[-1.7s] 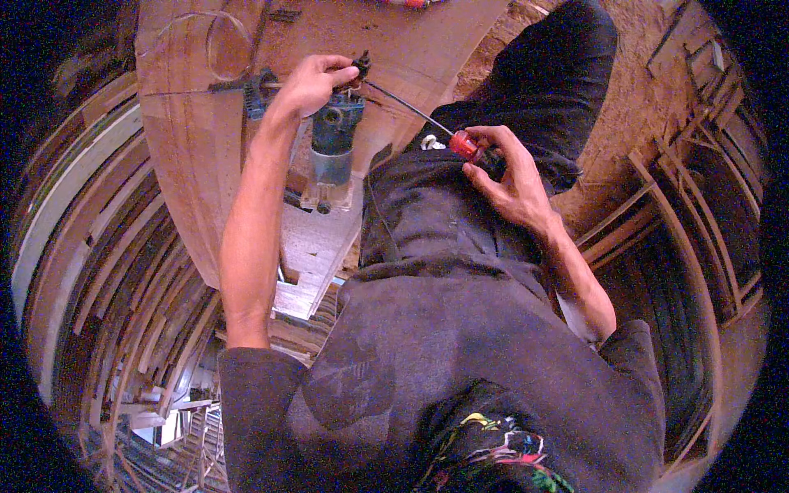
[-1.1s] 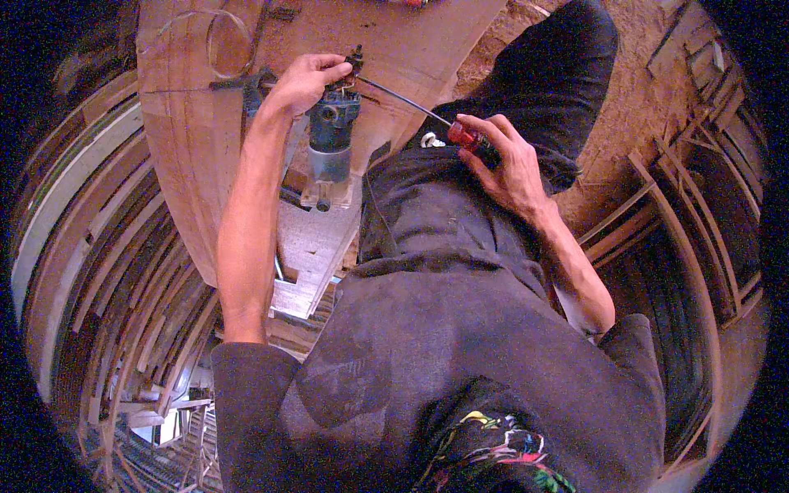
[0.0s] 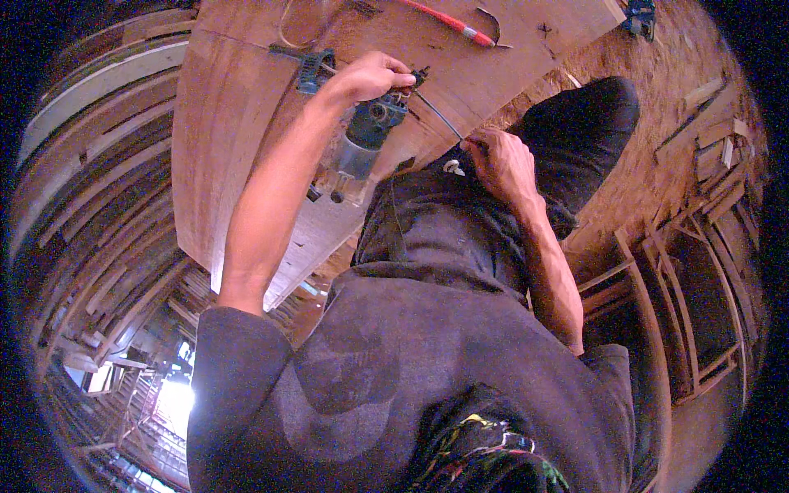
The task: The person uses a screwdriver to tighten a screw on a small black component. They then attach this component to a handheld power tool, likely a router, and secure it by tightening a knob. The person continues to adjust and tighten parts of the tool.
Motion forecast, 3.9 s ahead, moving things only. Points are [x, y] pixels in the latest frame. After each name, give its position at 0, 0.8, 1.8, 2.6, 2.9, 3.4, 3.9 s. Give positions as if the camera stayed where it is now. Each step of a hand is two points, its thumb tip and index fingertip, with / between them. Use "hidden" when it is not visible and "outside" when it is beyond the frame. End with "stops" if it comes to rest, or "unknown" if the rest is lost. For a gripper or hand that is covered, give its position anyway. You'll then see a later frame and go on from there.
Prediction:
red and black handled screwdriver: [456, 136] [441, 128] [474, 172] [473, 164] stops
right hand: [466, 145]/[476, 142] [439, 138]/[454, 141] [441, 127]/[458, 124] [435, 88]/[428, 72] [433, 86]/[426, 71] [428, 82]/[433, 78] [420, 84]/[420, 68]

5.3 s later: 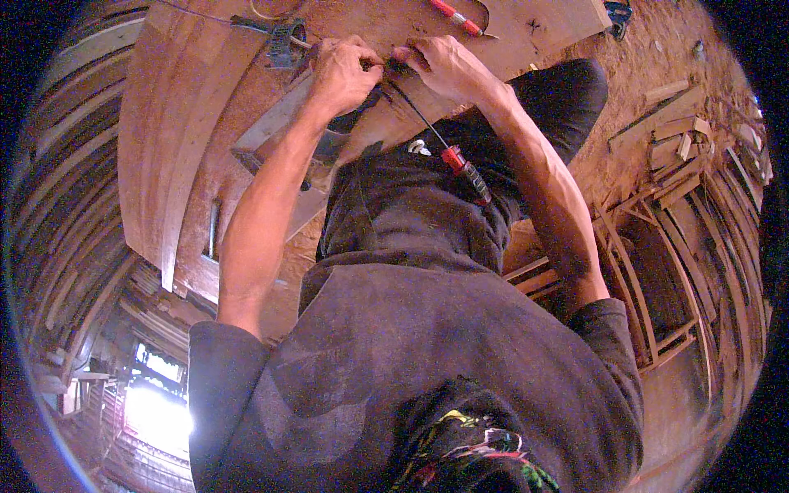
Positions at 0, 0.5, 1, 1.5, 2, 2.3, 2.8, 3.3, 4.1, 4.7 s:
right hand: [399, 54]/[412, 56] [397, 58]/[401, 51] [401, 68]/[399, 49] [393, 56]/[419, 67] [408, 74]/[400, 49] [398, 64]/[406, 57] [407, 68]/[393, 40] [405, 63]/[395, 44] [418, 70]/[386, 49] [411, 76]/[399, 50]

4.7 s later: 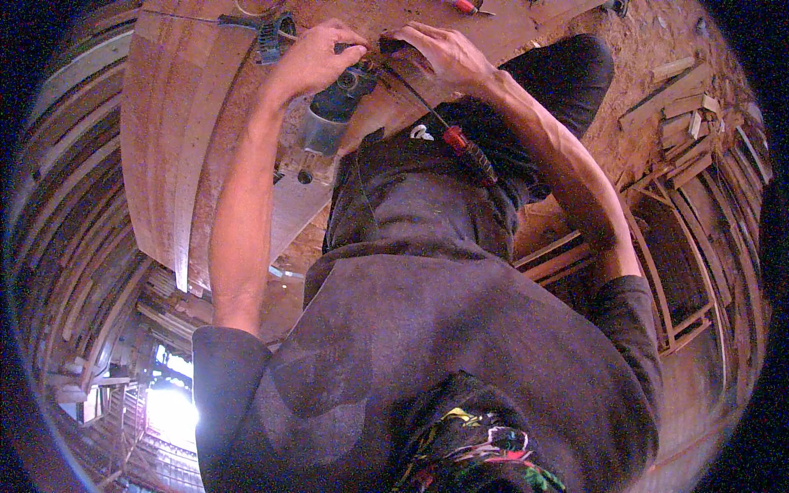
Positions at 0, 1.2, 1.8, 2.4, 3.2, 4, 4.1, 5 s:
left hand: [362, 50]/[360, 44] [370, 49]/[367, 43] [363, 34]/[358, 31] [374, 42]/[372, 34] [375, 43]/[372, 31] [369, 42]/[369, 32] [370, 41]/[370, 31] [404, 59]/[409, 44]
right hand: [407, 61]/[392, 35] [395, 49]/[388, 31] [387, 45]/[382, 25] [402, 43]/[382, 29] [401, 65]/[404, 48] [401, 65]/[404, 46] [400, 68]/[404, 48] [414, 54]/[403, 55]

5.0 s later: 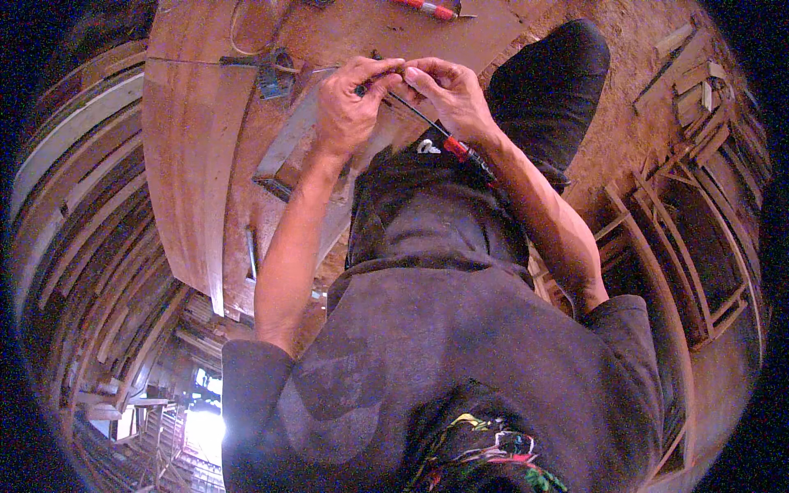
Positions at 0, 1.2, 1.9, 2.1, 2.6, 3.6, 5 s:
left hand: [396, 78]/[398, 62] [383, 70]/[390, 67] [383, 108]/[391, 104] [383, 100]/[392, 99] [390, 96]/[401, 101] [376, 92]/[363, 80] [377, 86]/[368, 71]
right hand: [405, 71]/[397, 73] [402, 67]/[395, 66] [400, 108]/[401, 104] [409, 107]/[405, 96] [411, 105]/[403, 89] [392, 66]/[394, 61] [387, 85]/[385, 78]

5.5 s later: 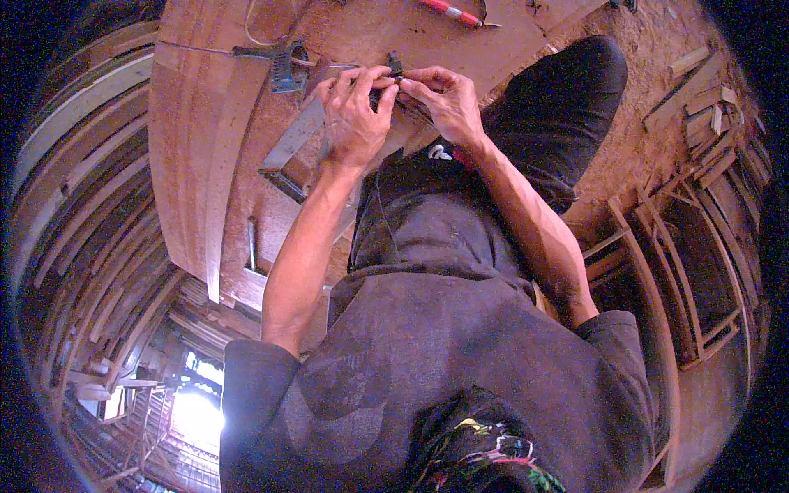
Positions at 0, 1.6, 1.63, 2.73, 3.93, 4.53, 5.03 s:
left hand: [396, 87]/[388, 70] [407, 77]/[396, 68] [407, 76]/[396, 67] [408, 66]/[398, 58] [411, 63]/[405, 57] [409, 64]/[404, 55] [410, 65]/[398, 53]

